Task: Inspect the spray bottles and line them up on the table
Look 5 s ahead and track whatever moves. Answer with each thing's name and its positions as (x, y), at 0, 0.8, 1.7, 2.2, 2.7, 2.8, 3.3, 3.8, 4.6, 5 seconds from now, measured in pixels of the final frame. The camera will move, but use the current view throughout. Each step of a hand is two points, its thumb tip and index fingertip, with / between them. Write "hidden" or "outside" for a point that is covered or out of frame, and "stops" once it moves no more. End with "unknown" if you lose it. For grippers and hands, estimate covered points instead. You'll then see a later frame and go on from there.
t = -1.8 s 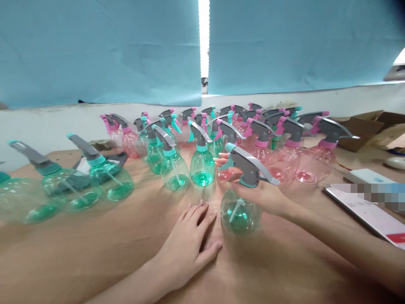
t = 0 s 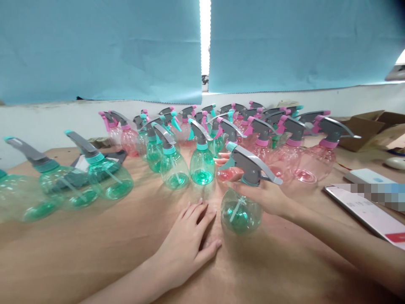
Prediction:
green spray bottle: (243, 203) (243, 203) (242, 202) (244, 204) (243, 205) (242, 207) (240, 204) (161, 211) (142, 174) (142, 171)
left hand: (219, 243)/(218, 214) (219, 243)/(219, 214) (219, 242)/(218, 214) (218, 240)/(218, 213) (219, 240)/(218, 215) (219, 240)/(218, 214) (215, 244)/(214, 219) (129, 247)/(136, 229) (114, 240)/(122, 228) (114, 240)/(122, 228)
right hand: (229, 183)/(216, 160) (231, 185)/(217, 163) (234, 186)/(226, 172) (237, 187)/(219, 165) (228, 182)/(216, 161) (226, 182)/(218, 159) (238, 210)/(239, 182) (148, 220)/(160, 191) (130, 175)/(143, 155) (132, 190)/(143, 166)

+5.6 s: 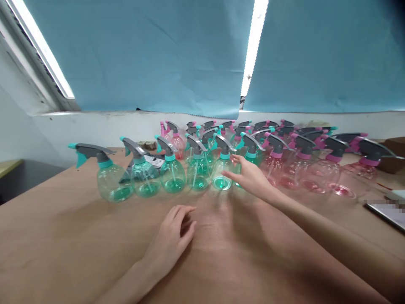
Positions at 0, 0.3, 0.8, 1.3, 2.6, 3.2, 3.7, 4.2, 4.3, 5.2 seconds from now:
green spray bottle: (223, 169) (223, 169) (243, 210) (294, 233) hidden (298, 195) (298, 196) (298, 196) (299, 196) (302, 198)
left hand: (192, 221)/(196, 214) (192, 221)/(196, 212) (236, 241)/(224, 201) (309, 269)/(283, 208) (264, 224)/(267, 208) (266, 226)/(267, 207) (267, 226)/(268, 207) (267, 226)/(267, 208) stops
right hand: (223, 172)/(231, 157) (219, 170)/(227, 158) (244, 220)/(247, 192) (308, 229)/(290, 188) unknown

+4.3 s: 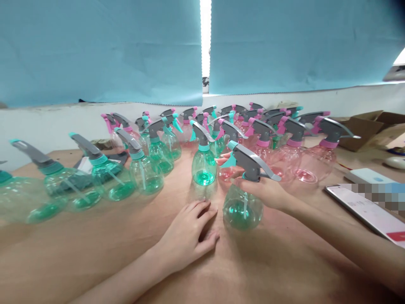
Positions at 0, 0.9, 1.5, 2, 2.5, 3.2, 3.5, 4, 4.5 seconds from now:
right hand: (235, 181)/(223, 168) (238, 182)/(234, 175) (234, 180)/(224, 168) (234, 180)/(226, 170) (239, 182)/(229, 177) (237, 181)/(222, 164) (238, 182)/(222, 166) (241, 185)/(233, 178) (239, 185)/(223, 170)

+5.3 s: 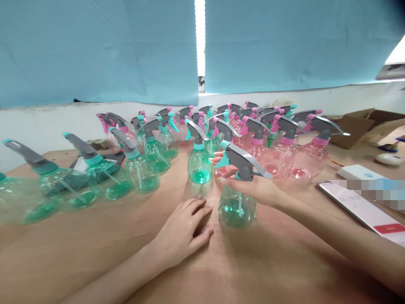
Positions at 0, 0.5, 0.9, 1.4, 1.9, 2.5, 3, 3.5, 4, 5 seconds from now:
left hand: (211, 229)/(214, 209) (211, 228)/(215, 209) (211, 229)/(214, 209) (211, 229)/(215, 210) (211, 229)/(215, 208) (211, 229)/(216, 209) (211, 229)/(214, 209) (210, 228)/(214, 209) (211, 228)/(214, 208) (197, 235)/(203, 217)
right hand: (225, 180)/(228, 180) (225, 179)/(212, 161) (232, 184)/(215, 166) (233, 185)/(222, 173) (227, 184)/(212, 164) (227, 184)/(211, 154) (227, 183)/(212, 157) (226, 182)/(210, 158) (233, 184)/(224, 172) (224, 201)/(229, 183)

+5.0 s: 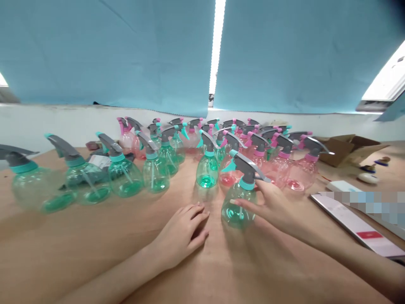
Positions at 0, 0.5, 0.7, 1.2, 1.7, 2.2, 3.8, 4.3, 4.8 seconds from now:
green spray bottle: (241, 200) (188, 184) (184, 176) (184, 171) (183, 167) stops
green spray bottle: (208, 167) (208, 167) (208, 167) (208, 167) (208, 167) (207, 168) (244, 206) stops
left hand: (207, 232)/(212, 216) (185, 257)/(197, 241) (187, 259)/(197, 244) (187, 258)/(197, 241) (184, 254)/(195, 242) (181, 240)/(190, 232) (224, 238)/(229, 205) (223, 235)/(227, 212) (222, 234)/(225, 213)
right hand: (235, 199)/(238, 185) (176, 184)/(187, 168) (172, 174)/(184, 158) (174, 169)/(186, 150) (206, 173)/(208, 171) (201, 165)/(211, 157) (240, 189)/(222, 178) (238, 189)/(223, 178) (234, 186)/(221, 176)

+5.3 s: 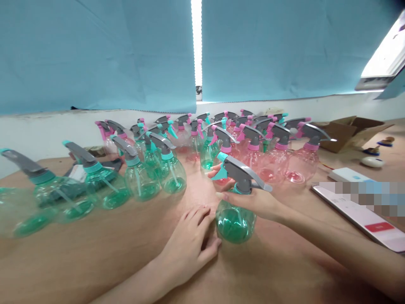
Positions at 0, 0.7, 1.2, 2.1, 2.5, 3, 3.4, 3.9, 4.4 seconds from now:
right hand: (217, 193)/(210, 188) (216, 196)/(205, 172) (230, 194)/(229, 189) (224, 194)/(205, 182) (226, 195)/(206, 175) (226, 194)/(212, 183) (225, 195)/(215, 180) (226, 195)/(210, 177) (227, 189)/(209, 167)

